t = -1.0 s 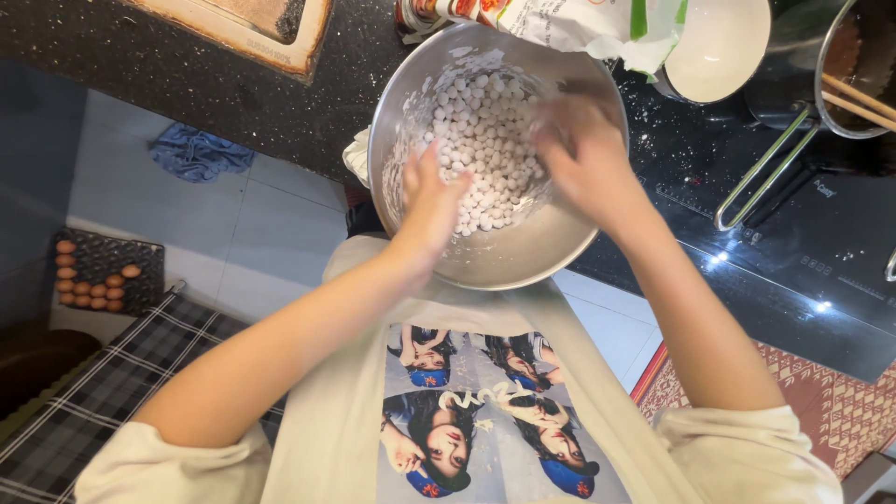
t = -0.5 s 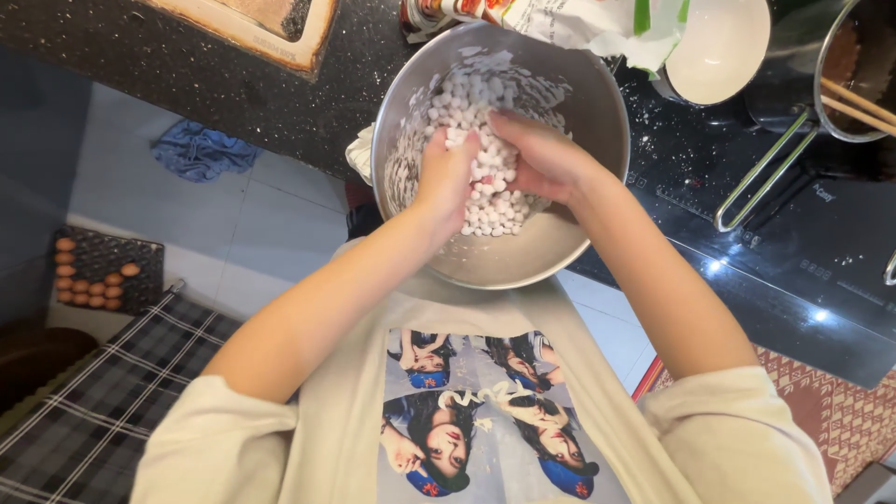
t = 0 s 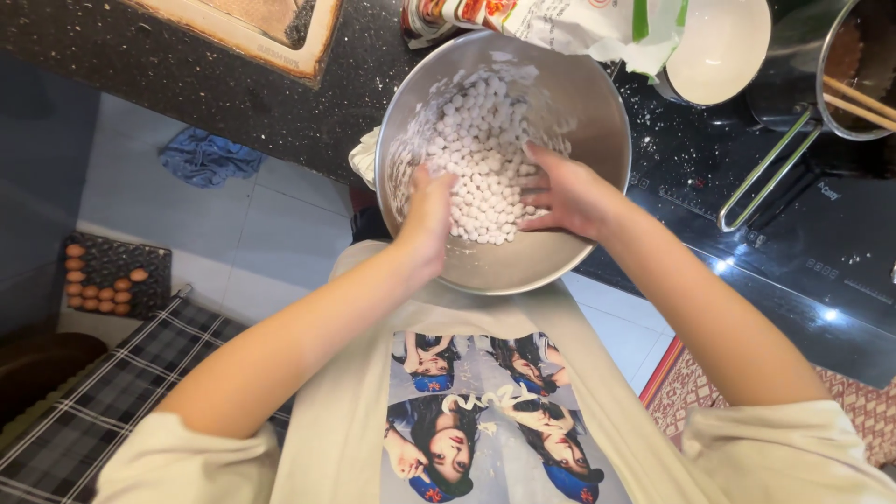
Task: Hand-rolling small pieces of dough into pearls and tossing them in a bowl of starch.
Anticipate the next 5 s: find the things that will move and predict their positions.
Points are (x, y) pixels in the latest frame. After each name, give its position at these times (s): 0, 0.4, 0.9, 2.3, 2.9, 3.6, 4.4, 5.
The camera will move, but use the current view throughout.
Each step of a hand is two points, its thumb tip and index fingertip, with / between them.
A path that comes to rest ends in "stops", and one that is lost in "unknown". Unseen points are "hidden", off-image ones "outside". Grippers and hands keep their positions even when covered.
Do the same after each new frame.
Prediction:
starch-coated dough pearls: (480, 165) (482, 166) (493, 165) (473, 144) (521, 168) (567, 158) (500, 167) (509, 161)
steel mixing bowl: (503, 161) (503, 161) (503, 161) (503, 161) (503, 161) (503, 161) (544, 156) (531, 156)
left hand: (454, 177)/(441, 156) (456, 166)/(444, 147) (488, 181)/(495, 128) (521, 187)/(522, 163) (517, 193)/(521, 175) (556, 165)/(552, 163) (517, 218)/(503, 188) (480, 187)/(483, 176)
right hand: (531, 145)/(523, 159) (522, 161)/(519, 149) (520, 172)/(525, 152) (549, 169)/(541, 163) (536, 207)/(553, 157) (632, 179)/(639, 170) (517, 119)/(496, 86) (538, 103)/(535, 96)

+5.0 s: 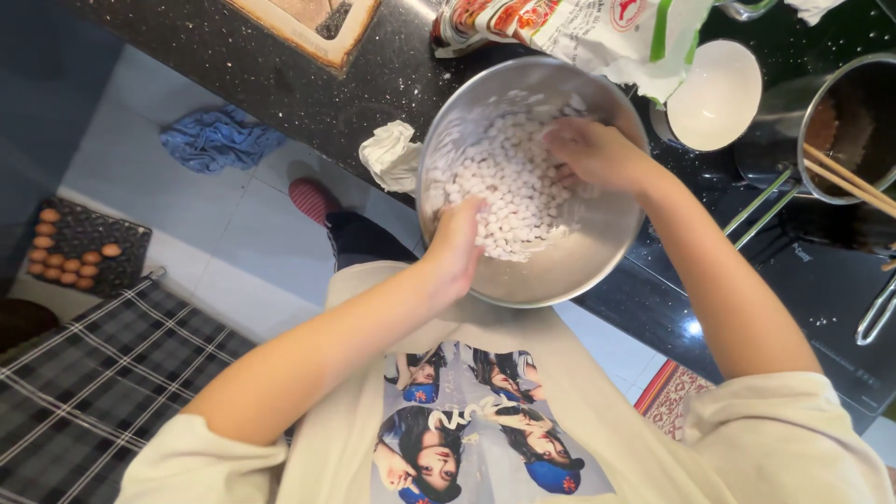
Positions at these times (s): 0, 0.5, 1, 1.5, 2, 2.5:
starch-coated dough pearls: (511, 185) (512, 183) (509, 167) (516, 194) (506, 163) (529, 180)
left hand: (481, 204)/(484, 196) (497, 150)/(502, 136) (487, 201)/(469, 185) (489, 162)/(501, 155) (489, 185)/(462, 172) (509, 188)/(520, 150)
right hand: (545, 136)/(542, 130) (538, 145)/(512, 147) (554, 120)/(560, 114) (535, 150)/(512, 154) (549, 105)/(540, 116) (553, 173)/(541, 152)

